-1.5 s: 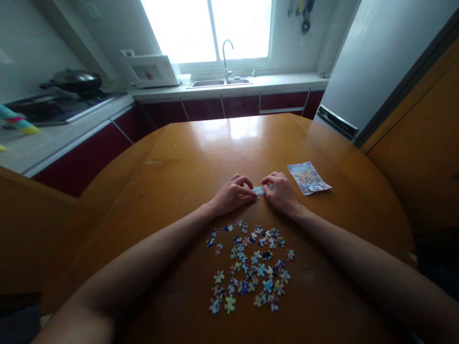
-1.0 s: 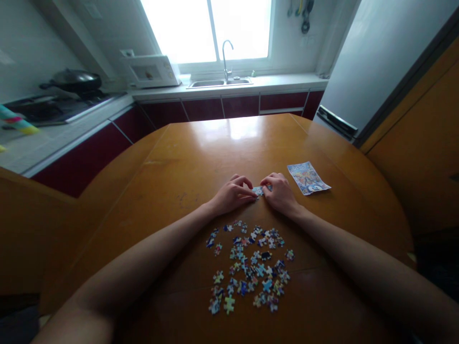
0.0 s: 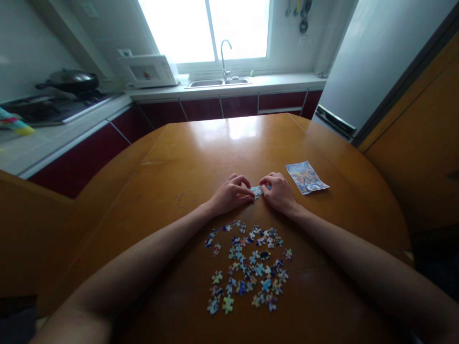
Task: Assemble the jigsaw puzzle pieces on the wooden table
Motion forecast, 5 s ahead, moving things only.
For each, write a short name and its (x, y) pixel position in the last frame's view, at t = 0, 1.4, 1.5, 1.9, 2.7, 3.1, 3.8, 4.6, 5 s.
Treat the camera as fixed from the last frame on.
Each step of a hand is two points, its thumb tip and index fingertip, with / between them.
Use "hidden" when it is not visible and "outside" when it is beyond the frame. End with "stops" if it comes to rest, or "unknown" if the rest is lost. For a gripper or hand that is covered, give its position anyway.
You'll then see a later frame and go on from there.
left hand: (254, 200)/(256, 198) (246, 193)/(257, 197) (246, 193)/(257, 197) (242, 194)/(258, 198) (242, 195)/(258, 198) (244, 195)/(257, 198) (248, 194)/(256, 199) stops
right hand: (263, 185)/(259, 186) (263, 185)/(259, 186) (263, 185)/(259, 187) (263, 185)/(259, 186) (263, 185)/(259, 187) (263, 185)/(259, 186) (263, 185)/(259, 187) (253, 244)/(254, 250) (252, 253)/(255, 260)

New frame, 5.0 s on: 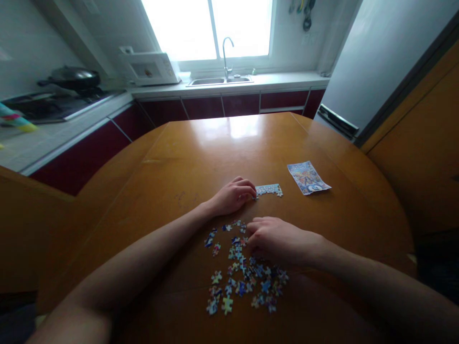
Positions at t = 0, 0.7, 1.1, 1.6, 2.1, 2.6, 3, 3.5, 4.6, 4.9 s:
blue and white jigsaw piece: hidden hidden (247, 219) (266, 192) (266, 193) (262, 195) (257, 199) (256, 200) (255, 197) (256, 196)
left hand: (249, 194)/(257, 200) (249, 194)/(257, 200) (249, 195)/(256, 200) (249, 194)/(257, 199) (250, 195)/(257, 199) (256, 201)/(259, 192) stops
right hand: (252, 254)/(256, 260) (251, 259)/(253, 263) (255, 220)/(247, 225) (266, 191)/(263, 190) (267, 192)/(263, 190) (263, 195)/(261, 194) (260, 199)/(257, 197) (255, 200)/(254, 185) (259, 201)/(259, 200) (261, 194)/(261, 197)

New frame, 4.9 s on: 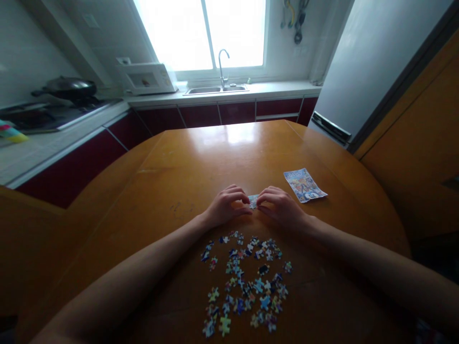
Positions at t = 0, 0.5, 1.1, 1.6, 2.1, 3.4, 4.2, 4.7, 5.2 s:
left hand: (253, 213)/(249, 207) (250, 202)/(248, 207) stops
right hand: (259, 204)/(258, 207) (274, 203)/(273, 205) (273, 204)/(271, 207) (282, 198)/(273, 204) (284, 196)/(276, 203) (276, 200)/(269, 204) (279, 199)/(273, 206) (281, 194)/(276, 200) (279, 193)/(276, 199)

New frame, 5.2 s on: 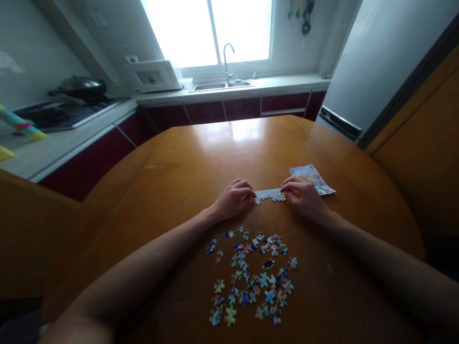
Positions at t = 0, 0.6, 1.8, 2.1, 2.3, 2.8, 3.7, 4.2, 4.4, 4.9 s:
light blue patterned jigsaw piece: hidden hidden (257, 217) (263, 204) (262, 205) (260, 203) (261, 206) (261, 201) stops
left hand: (253, 196)/(257, 200) (255, 197)/(257, 200) (254, 196)/(258, 199) (265, 213)/(265, 202) (263, 210)/(263, 205) (263, 208)/(258, 202) (264, 214)/(261, 206) (255, 199)/(259, 201) stops
right hand: (285, 189)/(282, 195) (248, 259)/(240, 260) (260, 216)/(260, 220) (266, 204)/(264, 205) (267, 203)/(264, 203) (283, 185)/(279, 184) (265, 208)/(264, 209) (268, 198)/(266, 203) stops

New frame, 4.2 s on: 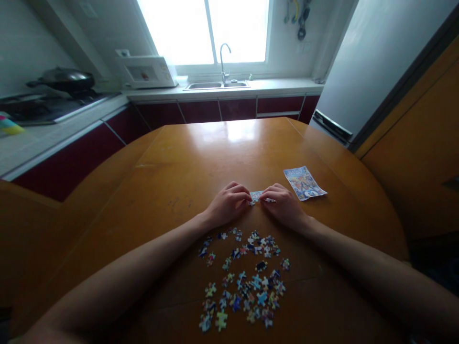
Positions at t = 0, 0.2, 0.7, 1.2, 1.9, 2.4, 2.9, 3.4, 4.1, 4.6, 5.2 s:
left hand: (248, 200)/(253, 203) (248, 201)/(255, 203) (249, 202)/(255, 204) (249, 201)/(256, 203) (247, 201)/(256, 201) (247, 201)/(255, 201) (242, 199)/(254, 198) (244, 201)/(257, 202) (248, 205)/(261, 203) (249, 205)/(262, 201) (247, 199)/(253, 200)
right hand: (262, 200)/(259, 204) (261, 201)/(258, 207) (260, 201)/(258, 206) (259, 201)/(258, 207) (266, 200)/(259, 203) (265, 200)/(259, 203) (268, 199)/(260, 202) (271, 198)/(261, 202) (276, 196)/(264, 197) (271, 195)/(263, 197) (255, 283)/(253, 284)

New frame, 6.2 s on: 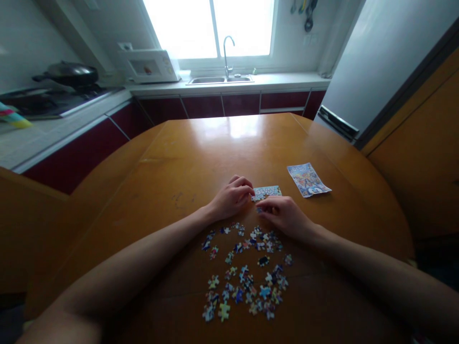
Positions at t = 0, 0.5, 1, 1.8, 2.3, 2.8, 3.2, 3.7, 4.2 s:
purple and white jigsaw piece: (260, 209) (267, 196) stops
left hand: (250, 194)/(255, 198) (249, 194)/(256, 198) (251, 196)/(255, 199) (256, 205)/(267, 197) stops
right hand: (261, 213)/(256, 210) (266, 198)/(265, 193) (266, 198)/(264, 195) (280, 191)/(269, 196) (276, 194)/(266, 199) (273, 198)/(266, 204) (275, 195)/(267, 198) (276, 196)/(268, 197) (274, 196)/(268, 202)

